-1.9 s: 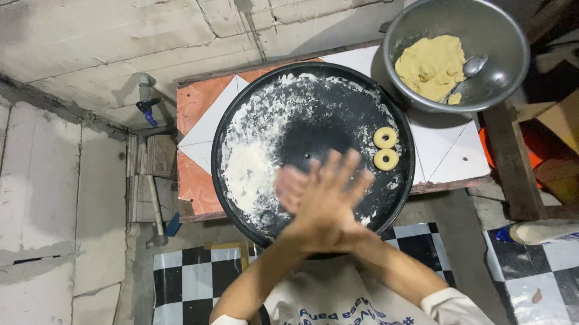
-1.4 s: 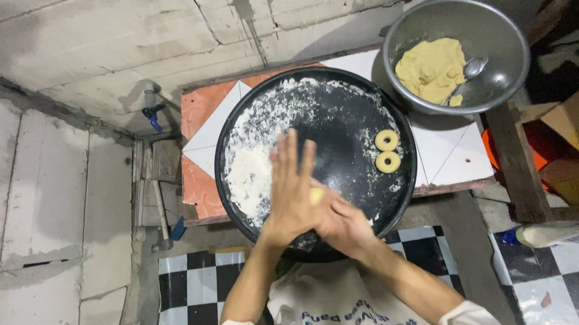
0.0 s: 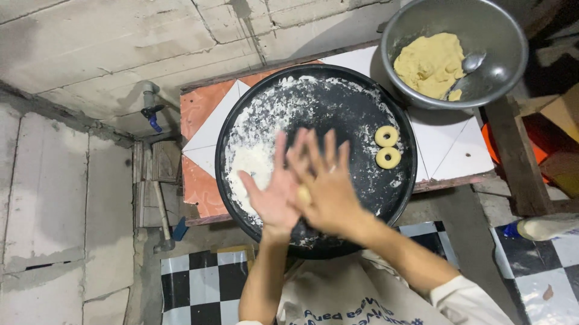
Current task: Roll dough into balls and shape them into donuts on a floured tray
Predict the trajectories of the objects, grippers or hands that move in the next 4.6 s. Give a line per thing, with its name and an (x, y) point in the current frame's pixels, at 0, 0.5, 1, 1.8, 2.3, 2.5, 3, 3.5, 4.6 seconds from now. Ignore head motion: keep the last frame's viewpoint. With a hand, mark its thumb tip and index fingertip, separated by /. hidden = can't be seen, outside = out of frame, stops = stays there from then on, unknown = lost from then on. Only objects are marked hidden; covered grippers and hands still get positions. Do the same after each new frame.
small piece of yellow dough: (304, 194) hidden hidden hidden hidden hidden hidden (289, 170) (305, 198)
left hand: (234, 170)/(281, 129) (248, 173)/(286, 122) (265, 202)/(269, 149) (277, 173)/(304, 135) (239, 161)/(280, 123) (264, 164)/(297, 135) (281, 171)/(294, 130) (252, 152)/(267, 121) (277, 165)/(305, 142)
right hand: (282, 196)/(283, 149) (255, 247)/(239, 196) (268, 193)/(276, 138) (268, 188)/(280, 136) (270, 196)/(276, 149) (277, 177)/(277, 137) (304, 152)/(307, 109) (295, 191)/(300, 150) (291, 159)/(303, 120)

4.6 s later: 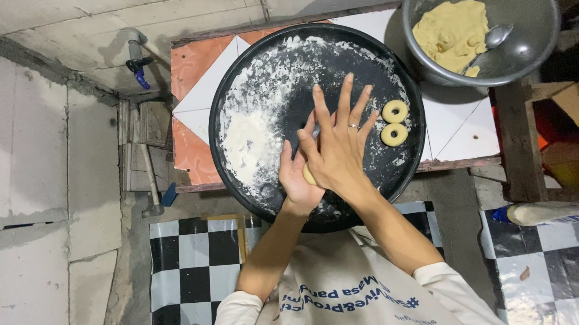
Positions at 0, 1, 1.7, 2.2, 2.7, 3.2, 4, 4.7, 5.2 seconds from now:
small piece of yellow dough: (311, 173) (301, 148) (307, 176) (297, 162) (315, 154) (313, 152) (315, 147) (311, 143) (307, 139)
left hand: (284, 135)/(316, 112) (273, 123)/(304, 102) (269, 137)/(312, 110) (246, 127)/(301, 89) (340, 192)/(325, 132) (331, 155)/(326, 137) (335, 152)/(326, 129) (333, 151)/(323, 124) (331, 140)/(316, 115)
right hand: (300, 130)/(316, 86) (293, 153)/(294, 141) (289, 126)/(304, 85) (296, 181)/(296, 140) (312, 155)/(324, 130) (302, 153)/(312, 127) (309, 157)/(318, 114) (310, 147)/(318, 109) (307, 136)/(316, 103)

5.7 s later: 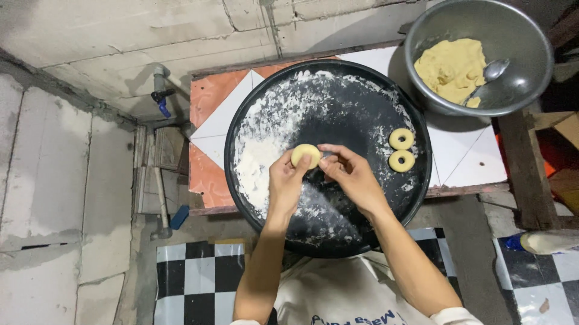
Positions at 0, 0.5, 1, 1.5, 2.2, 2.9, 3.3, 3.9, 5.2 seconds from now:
small piece of yellow dough: (306, 156) (316, 161) (315, 171) (315, 170) (311, 173) (309, 181) (306, 177) (235, 200) (310, 172)
left hand: (306, 156)/(304, 148) (338, 183)/(312, 137) (332, 172)/(323, 156) (333, 172)/(321, 154) (332, 169)/(318, 156) (331, 186)/(320, 161) (331, 191)/(310, 154) (215, 199)/(223, 183) (291, 158)/(311, 143)
right hand: (320, 164)/(322, 147) (316, 164)/(326, 136) (305, 178)/(316, 142) (311, 163)/(316, 144) (307, 181)/(314, 148) (303, 187)/(307, 147) (299, 178)/(303, 148) (265, 150)/(261, 138) (315, 172)/(318, 169)

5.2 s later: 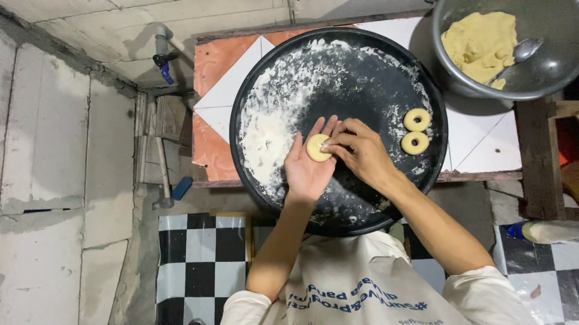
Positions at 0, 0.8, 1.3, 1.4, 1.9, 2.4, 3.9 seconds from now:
left hand: (300, 132)/(322, 117) (308, 138)/(325, 123) (305, 135)/(326, 117) (306, 135)/(325, 118) (303, 130)/(322, 114) (300, 125)/(331, 115) (328, 123)/(351, 123)
right hand: (325, 148)/(328, 145) (326, 149)/(322, 143) (331, 158)/(328, 153) (330, 161)/(325, 154) (325, 162)/(319, 148) (326, 164)/(323, 156) (334, 166)/(319, 147)

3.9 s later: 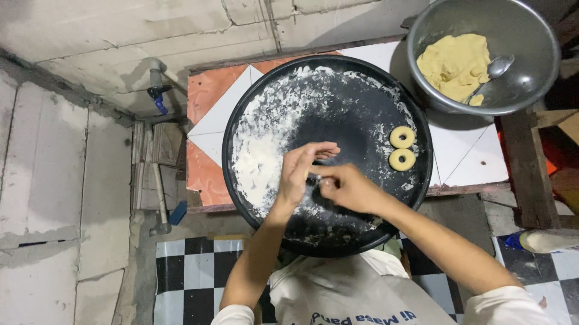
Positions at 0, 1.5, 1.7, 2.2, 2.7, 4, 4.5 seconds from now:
small piece of yellow dough: (309, 169) (327, 166) (330, 162) (327, 162) (278, 166) (280, 180) (283, 181)
left hand: (313, 147)/(335, 146) (335, 185)/(329, 140) (325, 163)/(318, 133) (329, 188)/(324, 151) (257, 158)/(271, 153) (249, 162)/(284, 137) (250, 161)/(289, 139)
right hand: (323, 187)/(308, 169) (339, 199)/(316, 162) (340, 198)/(317, 158) (335, 193)/(316, 157) (295, 199)/(301, 202) (286, 200)/(280, 183) (292, 199)/(289, 181)

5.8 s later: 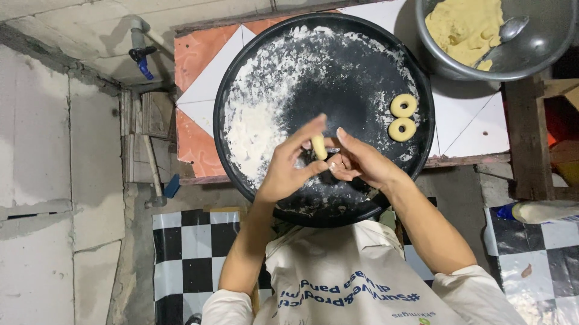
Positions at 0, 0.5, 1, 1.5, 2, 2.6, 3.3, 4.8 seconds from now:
small piece of yellow dough: (318, 145) (314, 145) (323, 149) (306, 147) (321, 149) (320, 151) (313, 139) (319, 147)
left hand: (330, 168)/(327, 126) (305, 133)/(324, 128) (326, 143)/(336, 133) (290, 132)/(314, 125) (332, 176)/(337, 144) (336, 178)/(333, 139) (302, 136)/(314, 129) (304, 156)/(308, 126)
right hand: (341, 123)/(317, 158) (318, 141)/(313, 165) (310, 169)/(324, 167) (310, 173)/(307, 155) (346, 137)/(313, 152) (344, 133)/(321, 177) (308, 152)/(318, 155) (354, 141)/(323, 141)

